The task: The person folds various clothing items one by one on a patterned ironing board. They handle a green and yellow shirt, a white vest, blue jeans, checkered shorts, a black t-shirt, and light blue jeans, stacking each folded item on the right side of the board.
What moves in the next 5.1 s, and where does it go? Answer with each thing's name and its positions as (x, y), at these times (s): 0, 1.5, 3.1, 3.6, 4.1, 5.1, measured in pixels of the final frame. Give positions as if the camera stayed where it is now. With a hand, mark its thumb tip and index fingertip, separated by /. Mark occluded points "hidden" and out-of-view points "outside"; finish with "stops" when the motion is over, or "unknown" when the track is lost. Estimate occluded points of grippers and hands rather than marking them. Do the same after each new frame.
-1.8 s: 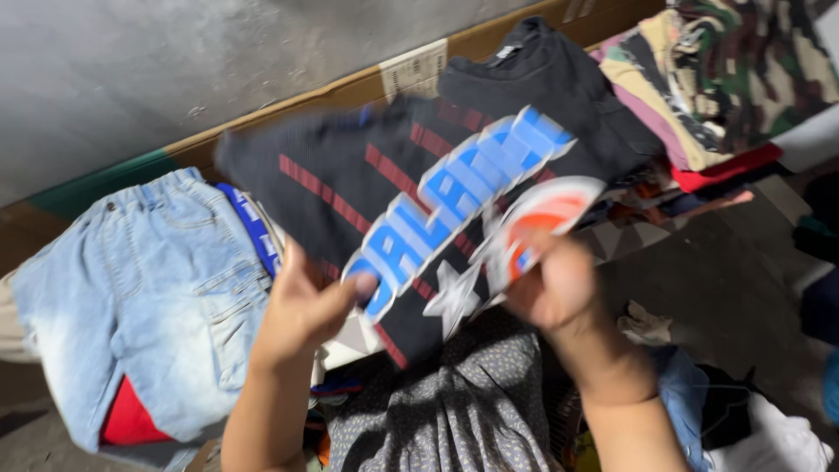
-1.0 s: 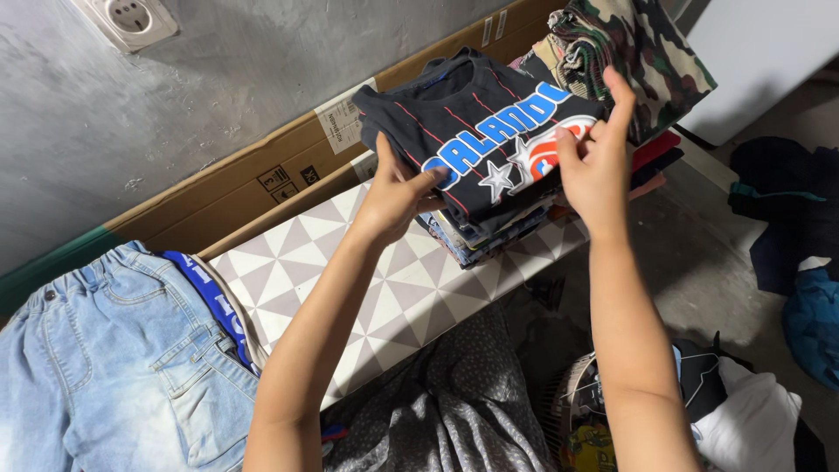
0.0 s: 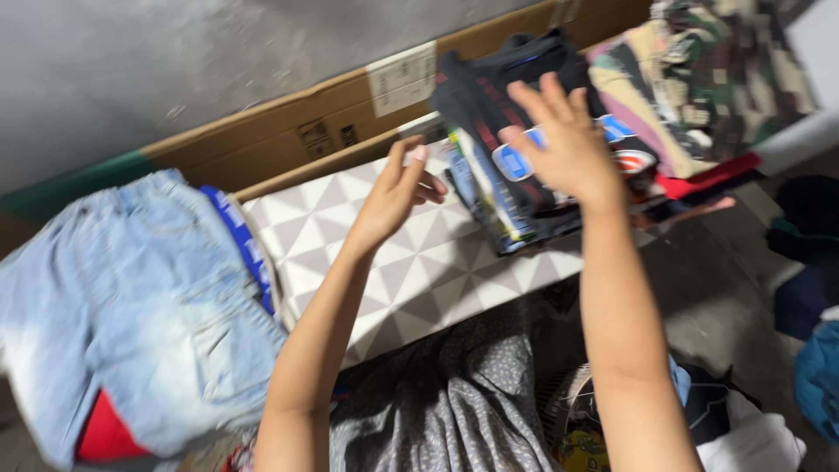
light blue cargo jeans: (144, 315) (10, 384) (159, 363) (257, 251) (254, 169) (224, 296)
left hand: (420, 151)/(424, 139) (78, 380)/(26, 371) (112, 307)/(71, 234) unknown
right hand: (507, 134)/(519, 87) (190, 318)/(184, 315) (246, 215)/(243, 185) (333, 214)/(320, 156) (384, 188)/(406, 140) (433, 281)/(441, 241)

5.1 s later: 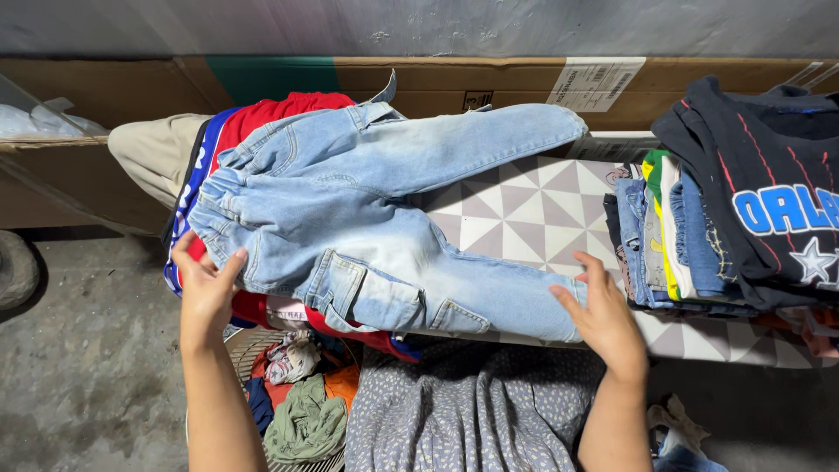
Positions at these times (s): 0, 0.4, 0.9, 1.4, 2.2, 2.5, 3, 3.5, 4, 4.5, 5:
light blue cargo jeans: (380, 216) (402, 217) (403, 220) (392, 221) (396, 231) (402, 226) (407, 222) (412, 241) (416, 248) (416, 265) (419, 271)
left hand: (242, 255)/(195, 230) (271, 258)/(217, 229) (247, 266)/(199, 244) (254, 165)/(232, 173) (233, 148)/(211, 136) (240, 128)/(219, 128) (211, 127)/(188, 129) (184, 212)/(169, 208) (220, 253)/(200, 248) (229, 257)/(223, 254) (232, 269)/(229, 252)
right hand: (552, 290)/(576, 255) (602, 224)/(653, 193) (586, 274)/(610, 235) (534, 261)/(554, 220) (396, 159)/(384, 130) (423, 150)/(412, 127) (516, 198)/(500, 165) (576, 285)/(569, 265) (612, 317)/(597, 296) (597, 342)/(632, 322) (595, 338)/(631, 294)

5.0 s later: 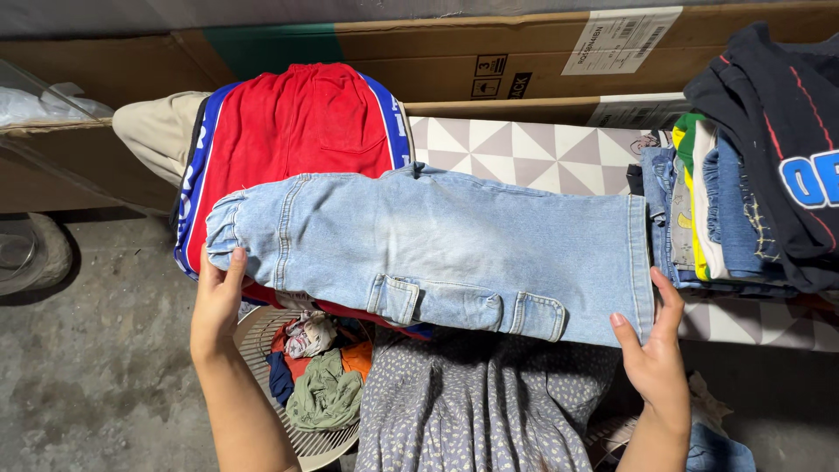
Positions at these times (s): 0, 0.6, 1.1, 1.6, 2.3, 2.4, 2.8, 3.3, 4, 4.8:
light blue cargo jeans: (426, 249) (413, 247) (444, 239) (379, 272) (394, 234) stops
left hand: (235, 250)/(232, 233) (202, 252)/(159, 216) (251, 238)/(230, 205) (95, 228)/(46, 212) (223, 188)/(174, 165) (234, 189)/(187, 156) (353, 199)/(342, 173) (350, 214)/(354, 196) (344, 180)/(346, 163) (471, 249)/(449, 178)
right hand: (612, 317)/(653, 270) (645, 342)/(639, 305) (668, 283)/(680, 278) (715, 263)/(732, 266) (579, 199)/(606, 166) (557, 196)/(580, 158) (416, 173)/(407, 151) (385, 186)/(338, 178) (440, 198)/(448, 187) (586, 263)/(622, 209)

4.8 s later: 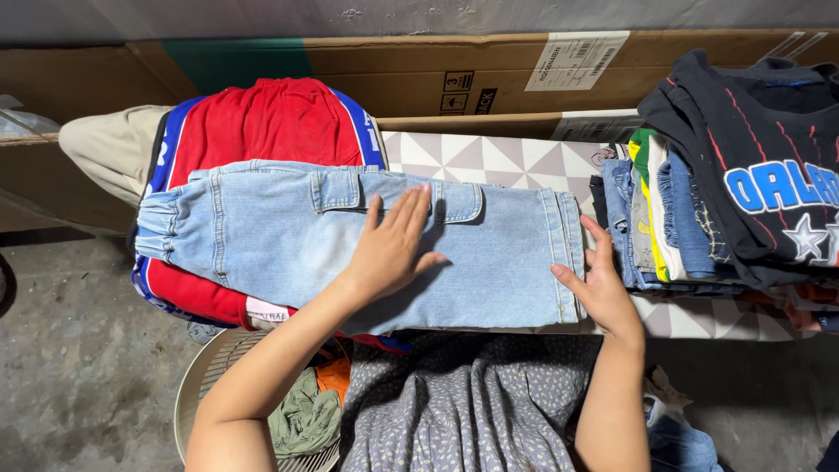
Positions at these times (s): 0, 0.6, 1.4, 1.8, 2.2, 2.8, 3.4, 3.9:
light blue cargo jeans: (364, 246) (329, 246) (298, 232) (301, 237) (297, 243) (302, 238) (498, 246) (458, 230)
left hand: (445, 259)/(422, 192) (452, 312)/(434, 254) (363, 236)/(318, 203) (327, 232)/(286, 193) (320, 246)/(283, 205) (354, 262)/(307, 212) (520, 228)/(505, 183) (472, 345)/(477, 318)
right hand: (552, 270)/(582, 218) (441, 246)/(438, 161) (427, 142)/(421, 125) (392, 158)/(393, 156) (382, 171)/(397, 145) (401, 246)/(432, 182) (580, 272)/(612, 204) (463, 236)/(499, 172)

